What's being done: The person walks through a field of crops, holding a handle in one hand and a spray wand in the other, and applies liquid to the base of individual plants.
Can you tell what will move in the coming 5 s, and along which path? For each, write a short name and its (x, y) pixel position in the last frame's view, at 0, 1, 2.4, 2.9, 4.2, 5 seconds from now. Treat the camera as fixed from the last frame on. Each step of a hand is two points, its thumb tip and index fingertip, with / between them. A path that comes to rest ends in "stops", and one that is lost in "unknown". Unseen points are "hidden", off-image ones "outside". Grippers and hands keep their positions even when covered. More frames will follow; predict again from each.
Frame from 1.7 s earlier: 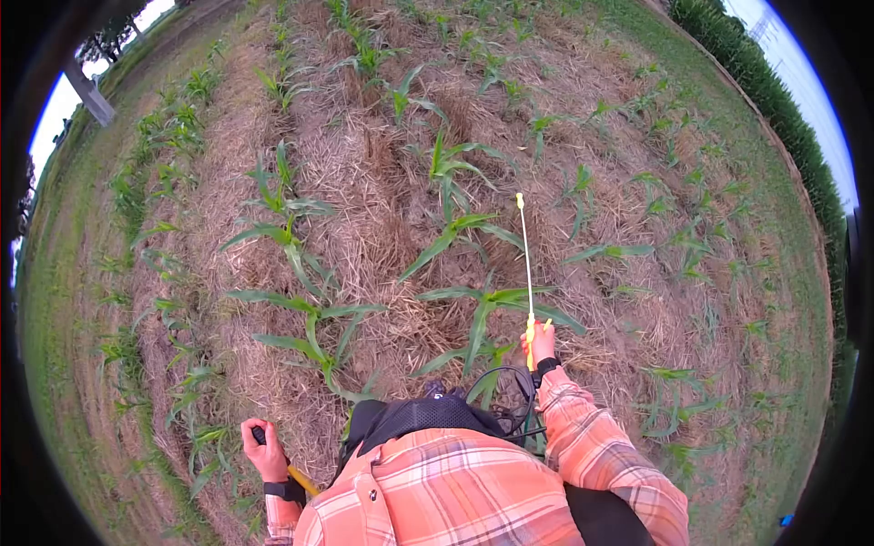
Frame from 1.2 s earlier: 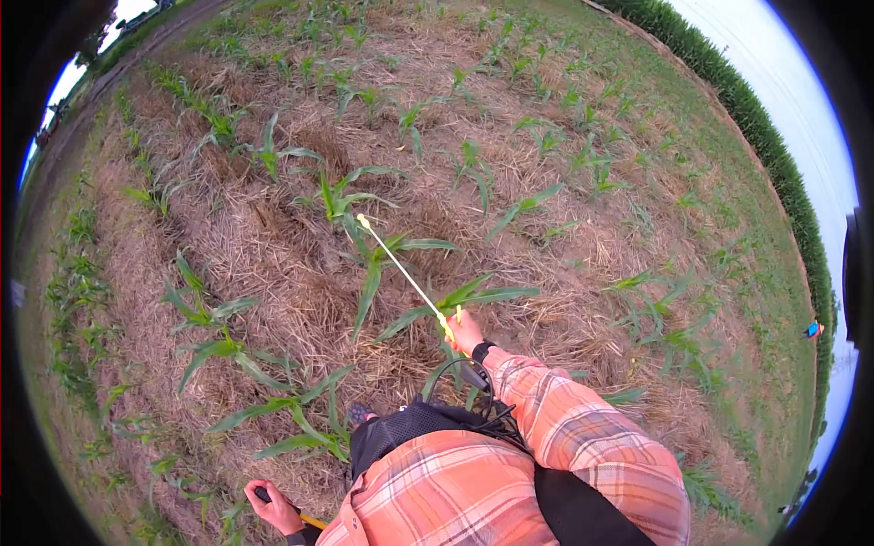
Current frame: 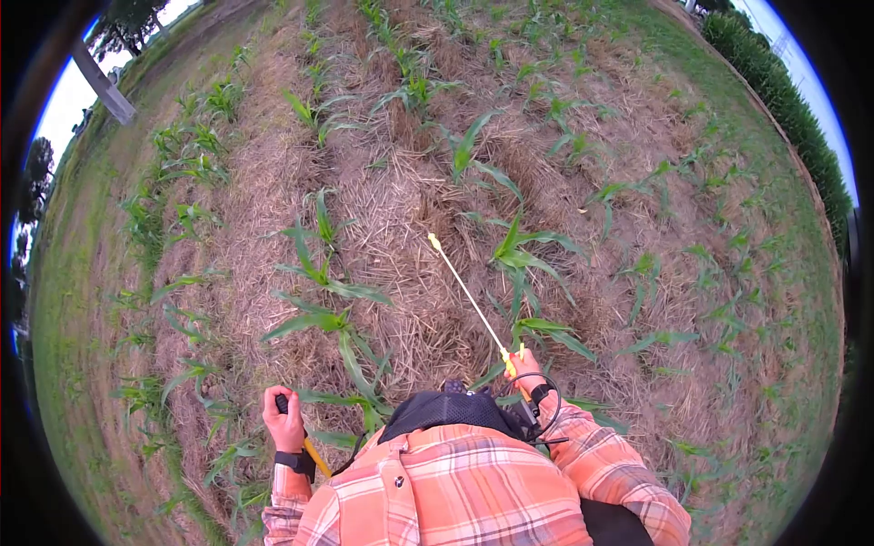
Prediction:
yellow-tipped spray wand: (479, 313) (467, 202) (497, 123) (402, 104) (447, 64) (315, 66)
yellow pump lever with black grip: (303, 438) (265, 312) (259, 139) (269, 149) (266, 57) (255, 73)
left hand: (292, 397)/(288, 397) (264, 275)/(261, 276) (259, 126)/(255, 127) (272, 136)/(270, 136) (266, 56)/(265, 54) (257, 71)/(255, 70)
right hand: (512, 352)/(514, 356) (489, 245)/(490, 251) (505, 150)/(504, 155) (421, 120)/(422, 126) (450, 77)/(450, 81) (341, 60)/(344, 63)

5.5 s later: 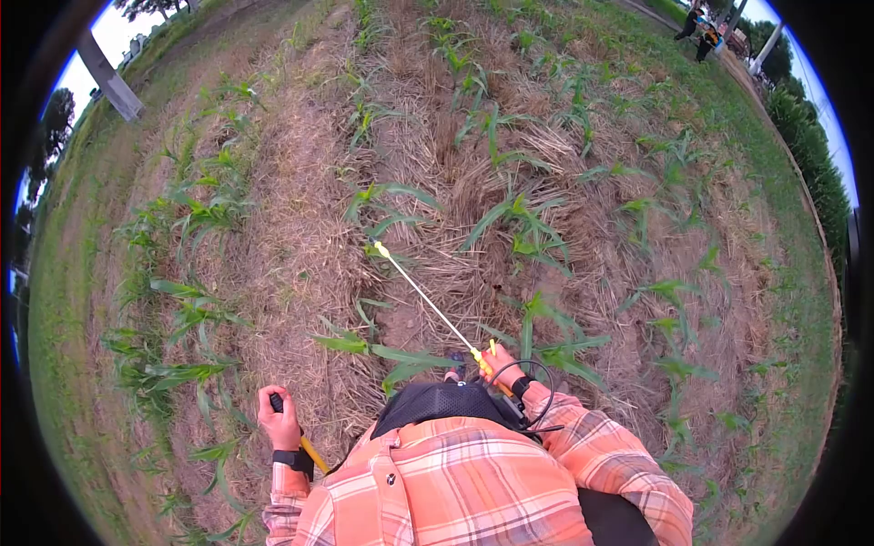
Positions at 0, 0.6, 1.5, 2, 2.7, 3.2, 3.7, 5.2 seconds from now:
yellow-tipped spray wand: (437, 311) (577, 265) (428, 198) (380, 186) (526, 126) (454, 104) (353, 96) (455, 50)
yellow pump lever with black grip: (299, 435) (332, 340) (276, 256) (297, 195) (327, 129) (303, 115) (284, 109) (330, 38)
left hand: (287, 394)/(282, 393) (333, 293)/(330, 291) (279, 227)/(276, 223) unknown
right hand: (483, 351)/(484, 356) (579, 310)/(576, 315) (467, 234)/(471, 239) (432, 204)/(439, 209) (531, 155)/(530, 160) (472, 124)/(474, 131) (394, 99)/(397, 105) (461, 58)/(461, 62)

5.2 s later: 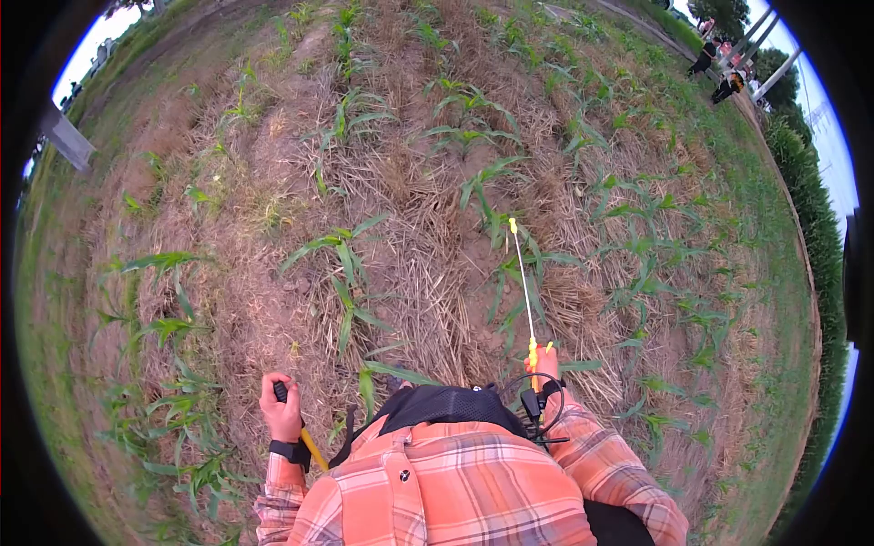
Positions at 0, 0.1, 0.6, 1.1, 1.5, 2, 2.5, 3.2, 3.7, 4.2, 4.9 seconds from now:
yellow-tipped spray wand: (527, 303) (494, 290) (363, 291) (453, 217) (532, 197) (521, 170) (389, 128) (423, 100) (504, 86) (429, 68) (377, 63)
yellow pump lever with black grip: (302, 427) (290, 416) (273, 380) (292, 283) (309, 238) (293, 185) (269, 166) (300, 88) (317, 57) (318, 51) (314, 37)
left hand: (294, 386)/(287, 384) (283, 375)/(276, 373) (267, 342)/(261, 339) (290, 245)/(285, 240) (305, 205)/(303, 199) (297, 163)/(294, 159) (271, 149)/(268, 145) (300, 78)/(298, 75) (316, 52)/(315, 48) (320, 45)/(318, 43) (315, 34)/(313, 31)
right hand: (540, 346)/(537, 349) (516, 335)/(516, 338) (427, 319)/(431, 321) (485, 254)/(487, 258) (540, 230)/(538, 235) (527, 197)/(523, 201) (424, 149)/(427, 154) (446, 118)/(448, 123) (506, 103)/(504, 107) (443, 78)/(445, 82) (407, 66)/(411, 70)

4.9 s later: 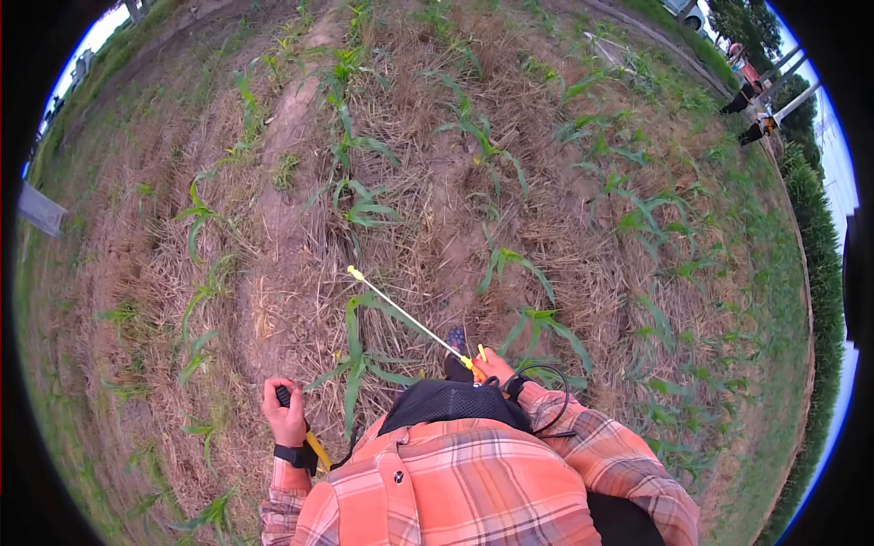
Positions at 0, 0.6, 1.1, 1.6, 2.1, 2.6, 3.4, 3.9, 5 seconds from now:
yellow-tipped spray wand: (415, 322) (581, 246) (555, 211) (402, 163) (405, 134) (511, 115) (462, 75) (365, 57) (506, 40)
yellow pump lever with black grip: (305, 430) (355, 310) (354, 235) (305, 198) (317, 158) (352, 97) (340, 71) (302, 34) outside
left hand: (294, 389)/(288, 387) (348, 265)/(342, 260) (353, 201)/(350, 197) (305, 173)/(301, 169) (312, 141)/(310, 136) (348, 83)/(345, 79) (339, 61)/(338, 59) (299, 33)/(295, 29) outside
right hand: (472, 359)/(476, 359) (584, 285)/(580, 290) (564, 245)/(560, 250) (455, 186)/(459, 191) (447, 155)/(449, 160) (524, 136)/(524, 142) (480, 92)/(481, 97) (410, 60)/(413, 64) (508, 52)/(506, 56)

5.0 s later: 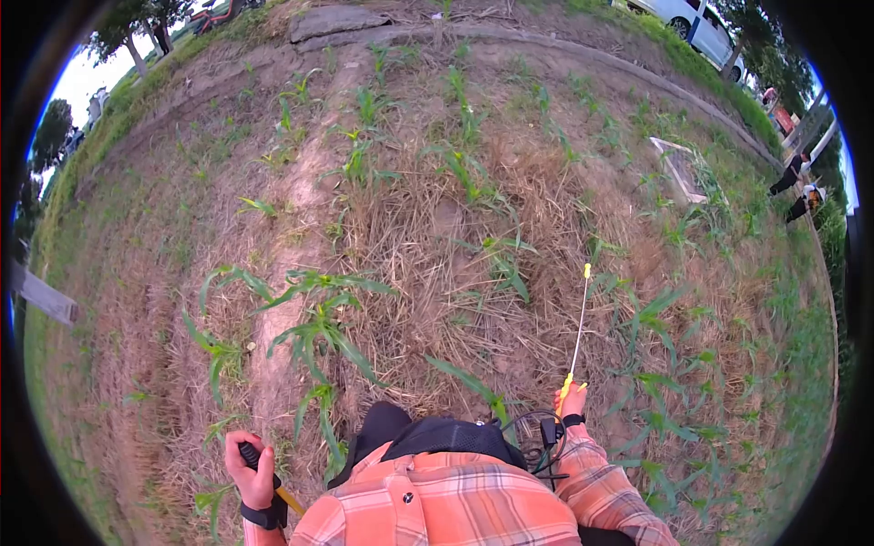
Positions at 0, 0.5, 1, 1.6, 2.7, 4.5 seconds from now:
yellow-tipped spray wand: (578, 339) (457, 281) (340, 291) (466, 191) (373, 148) (321, 107)
yellow pump lever with black grip: (273, 483) (282, 377) (254, 344) (318, 246) (282, 174) (270, 166)
left hand: (266, 448)/(252, 443) (283, 342)/(279, 338) (253, 317)/(247, 310) (315, 222)/(312, 216) (281, 164)/(278, 161) (259, 168)/(254, 167)
right hand: (574, 381)/(569, 386) (484, 327)/(487, 331) (399, 311)/(404, 314) (490, 220)/(490, 225) (403, 155)/(406, 160) (346, 104)/(349, 107)

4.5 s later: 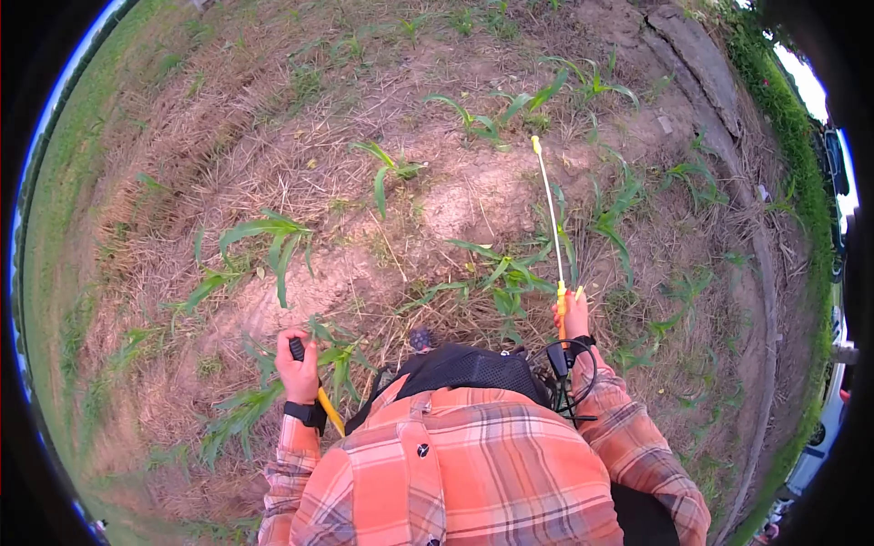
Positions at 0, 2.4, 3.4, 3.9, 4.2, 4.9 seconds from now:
yellow-tipped spray wand: (554, 232) (337, 47) (371, 1) (235, 72) (229, 75) outside
yellow pump lever with black grip: (317, 386) (246, 81) (207, 81) (200, 77) (199, 54) (195, 37)
left hand: (312, 343)/(305, 339) (248, 63)/(243, 63) (195, 78)/(190, 81) (185, 84)/(180, 86) (189, 60)/(184, 61) (192, 39)/(189, 38)
right hand: (570, 292)/(567, 296) (395, 42)/(400, 45) (388, 15)/(391, 19) (278, 42)/(282, 42) (270, 41)/(272, 42) outside

